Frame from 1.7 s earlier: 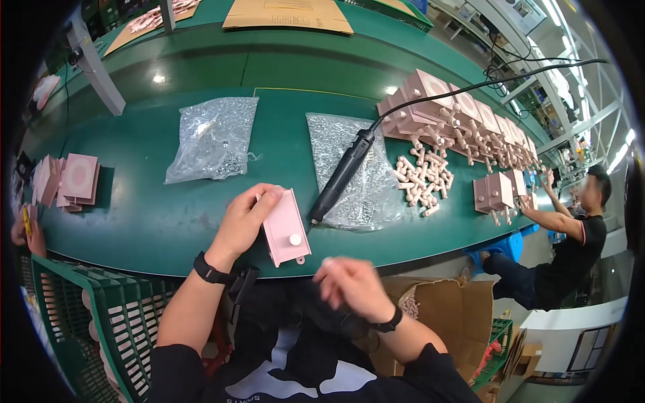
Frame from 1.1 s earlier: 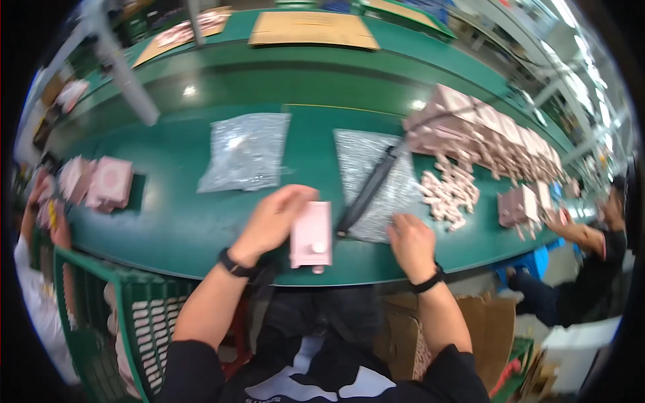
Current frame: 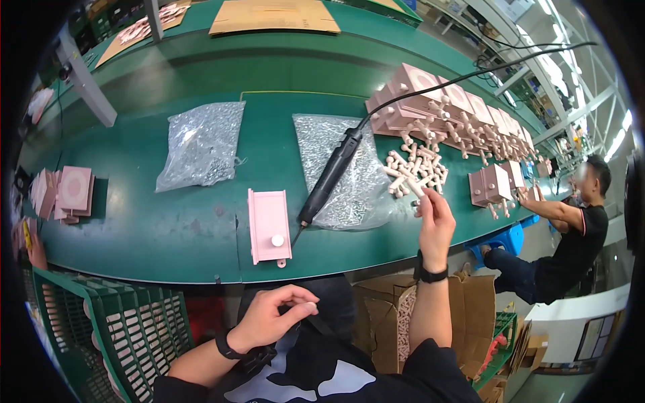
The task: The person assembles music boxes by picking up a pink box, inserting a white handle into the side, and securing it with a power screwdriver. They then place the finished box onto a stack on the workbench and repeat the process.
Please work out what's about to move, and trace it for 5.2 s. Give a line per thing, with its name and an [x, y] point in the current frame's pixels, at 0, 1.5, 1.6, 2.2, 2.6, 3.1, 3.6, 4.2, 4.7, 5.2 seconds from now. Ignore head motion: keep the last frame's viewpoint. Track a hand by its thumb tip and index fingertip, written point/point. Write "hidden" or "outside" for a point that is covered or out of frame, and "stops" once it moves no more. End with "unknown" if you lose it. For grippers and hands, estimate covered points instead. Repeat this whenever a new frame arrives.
white handle with ball knob: [415, 188] [287, 277] stops
left hand: [306, 302]/[313, 299] [290, 282]/[292, 265] [287, 281]/[290, 265] [287, 277]/[288, 262] [289, 276]/[290, 262] [218, 200]/[216, 191] [221, 167]/[219, 169] [266, 281]/[271, 275] [276, 268]/[285, 262] [280, 266]/[290, 264]
right hand: [417, 206]/[419, 196] [303, 281]/[296, 281] [301, 279]/[295, 280] [342, 239]/[339, 236] [364, 211]/[369, 206] [362, 207]/[365, 206] [369, 205]/[370, 203] [324, 260]/[319, 258] [311, 262]/[307, 256] [308, 264]/[307, 256]

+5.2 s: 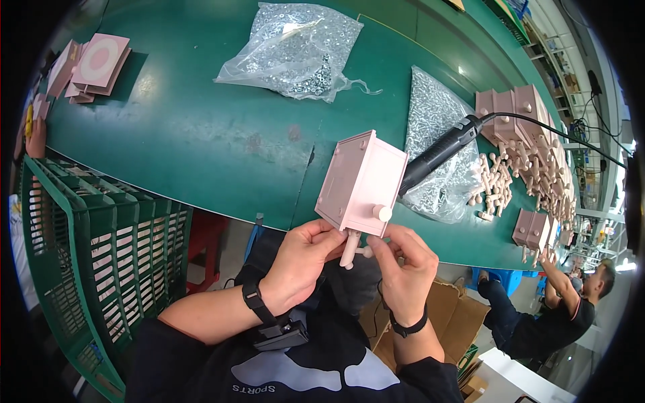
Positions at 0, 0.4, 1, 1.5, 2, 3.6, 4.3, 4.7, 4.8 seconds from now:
black power screwdriver: [437, 154] [437, 154] [437, 154] [437, 154] [437, 154] [487, 304] [479, 313] [514, 313] [535, 310]
left hand: [341, 227]/[351, 228] [341, 228]/[352, 231] [340, 228]/[354, 229] [347, 243]/[354, 232] [343, 243]/[353, 233] [353, 241]/[361, 231] stops
right hand: [377, 238]/[380, 229] [364, 245]/[382, 234] [362, 240]/[383, 223] [359, 236]/[365, 217] [358, 233]/[358, 223] [515, 324]/[516, 267] [489, 349]/[494, 266] [529, 354]/[528, 268] [573, 314]/[562, 248]

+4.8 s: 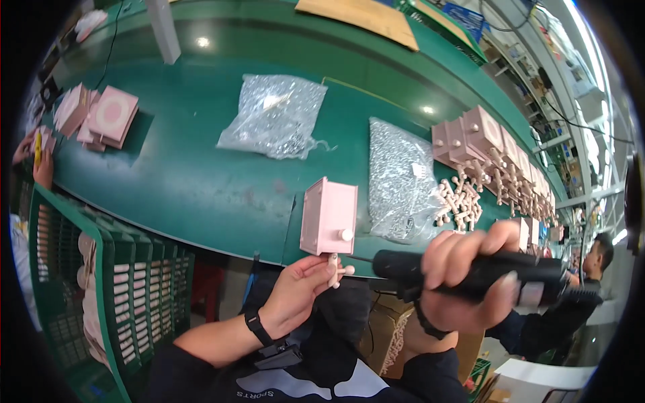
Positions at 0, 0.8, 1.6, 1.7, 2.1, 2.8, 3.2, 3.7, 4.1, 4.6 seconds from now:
pink music box: [330, 217] [314, 216] [310, 221] [319, 221] [321, 224] [537, 235] [529, 234] stops
white handle with ball knob: [336, 271] [320, 264] [316, 269] [324, 266] [328, 264] [533, 262] [528, 257] [528, 256] hidden hidden
black power screwdriver: [469, 274] [387, 166] [395, 180] stops
left hand: [333, 267]/[339, 258] [313, 260]/[326, 252] [306, 244]/[327, 258] [314, 244]/[333, 258] [309, 257]/[323, 260] [328, 307]/[335, 294] [332, 307]/[339, 295] [339, 313]/[345, 300] [333, 288]/[337, 269] [177, 71]/[158, 66]
right hand: [497, 264]/[481, 224] [380, 151]/[397, 144] [313, 280]/[316, 290] [321, 277]/[321, 285] [331, 277]/[320, 279] [531, 264]/[523, 266] [530, 256]/[524, 261] [528, 258]/[520, 262] [520, 267]/[519, 265] [311, 277]/[318, 272]

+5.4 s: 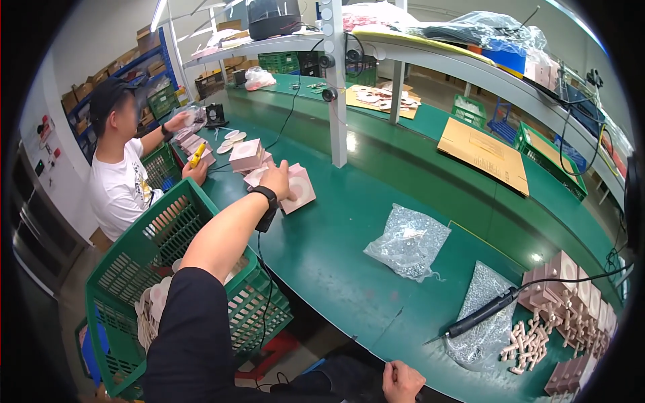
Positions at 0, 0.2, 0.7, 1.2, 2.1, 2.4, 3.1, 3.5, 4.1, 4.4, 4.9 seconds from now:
pink music box: [295, 188] [300, 192] [373, 328] [424, 335] [402, 336] [418, 326] [427, 331] stops
white handle with ball knob: hidden hidden hidden hidden hidden hidden [513, 338] [471, 371] [403, 376] [404, 374] [407, 372]
left hand: [292, 200]/[281, 169] [301, 203]/[296, 170] [367, 328]/[406, 308] [408, 348]/[426, 300] [420, 305]/[432, 302] [425, 319]/[430, 304] [429, 322]/[435, 294] [391, 377]/[403, 367] [399, 377]/[410, 366] [400, 375]/[409, 365] [404, 370]/[410, 363]
right hand: [389, 365]/[394, 364] [388, 365]/[394, 365] [397, 345]/[402, 324] [407, 364]/[419, 341] [416, 356]/[388, 352] [416, 358]/[390, 362] [514, 352]/[514, 343] [481, 376]/[484, 365] [408, 385]/[413, 380] [412, 381]/[415, 376] [444, 370]/[448, 367]

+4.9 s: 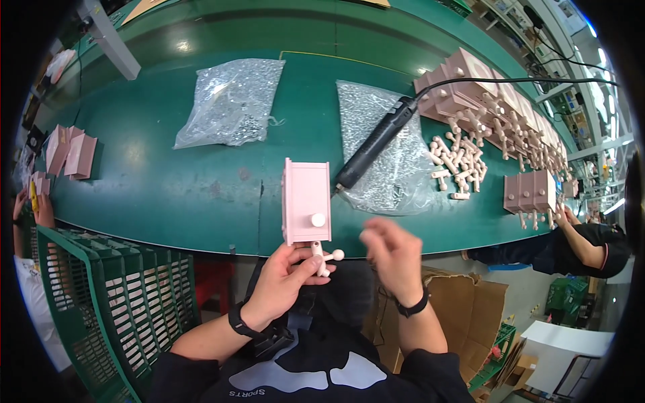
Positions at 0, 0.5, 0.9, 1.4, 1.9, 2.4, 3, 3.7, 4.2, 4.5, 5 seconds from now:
left hand: [316, 258]/[320, 242] [281, 260]/[287, 252] [252, 160]/[253, 147] [250, 125]/[248, 127] [236, 128]/[234, 125] [300, 252]/[310, 250] [309, 248]/[322, 245] [319, 260]/[324, 248] [319, 261]/[325, 247] [319, 258]/[326, 245] [315, 256]/[322, 245]
right hand: [367, 233]/[370, 227] [398, 193]/[402, 190] [400, 194]/[404, 192] [415, 220]/[418, 217] [368, 230]/[370, 227] [331, 254]/[334, 246] [326, 251]/[331, 245] [326, 251]/[334, 250] [325, 248]/[326, 231] [363, 215]/[367, 201] [409, 99]/[418, 92]

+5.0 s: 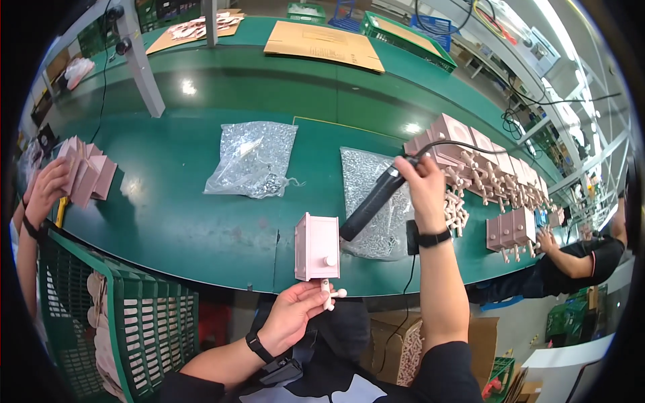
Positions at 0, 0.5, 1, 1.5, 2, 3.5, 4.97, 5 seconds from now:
black power screwdriver: [376, 199] [391, 225] [380, 288] [366, 287] [361, 289] [376, 200] stops
pink music box: [317, 247] [317, 247] [317, 247] [317, 247] [317, 247] [311, 257] [486, 237] [486, 237]
white handle with ball knob: [329, 294] [334, 292] [332, 294] [332, 294] [333, 293] [314, 302] [484, 257] [485, 257]
left hand: [322, 293]/[328, 284] [328, 291]/[332, 281] [328, 291]/[333, 283] [330, 291]/[335, 284] [329, 291]/[334, 282] [308, 299]/[315, 296] [321, 329]/[323, 321] [322, 329]/[324, 321]
right hand: [399, 162]/[407, 155] [390, 211]/[401, 194] [453, 309]/[442, 263] [420, 310]/[418, 265] [394, 306]/[400, 263] [338, 284]/[351, 279] [483, 260]/[478, 260] [484, 260]/[478, 260]

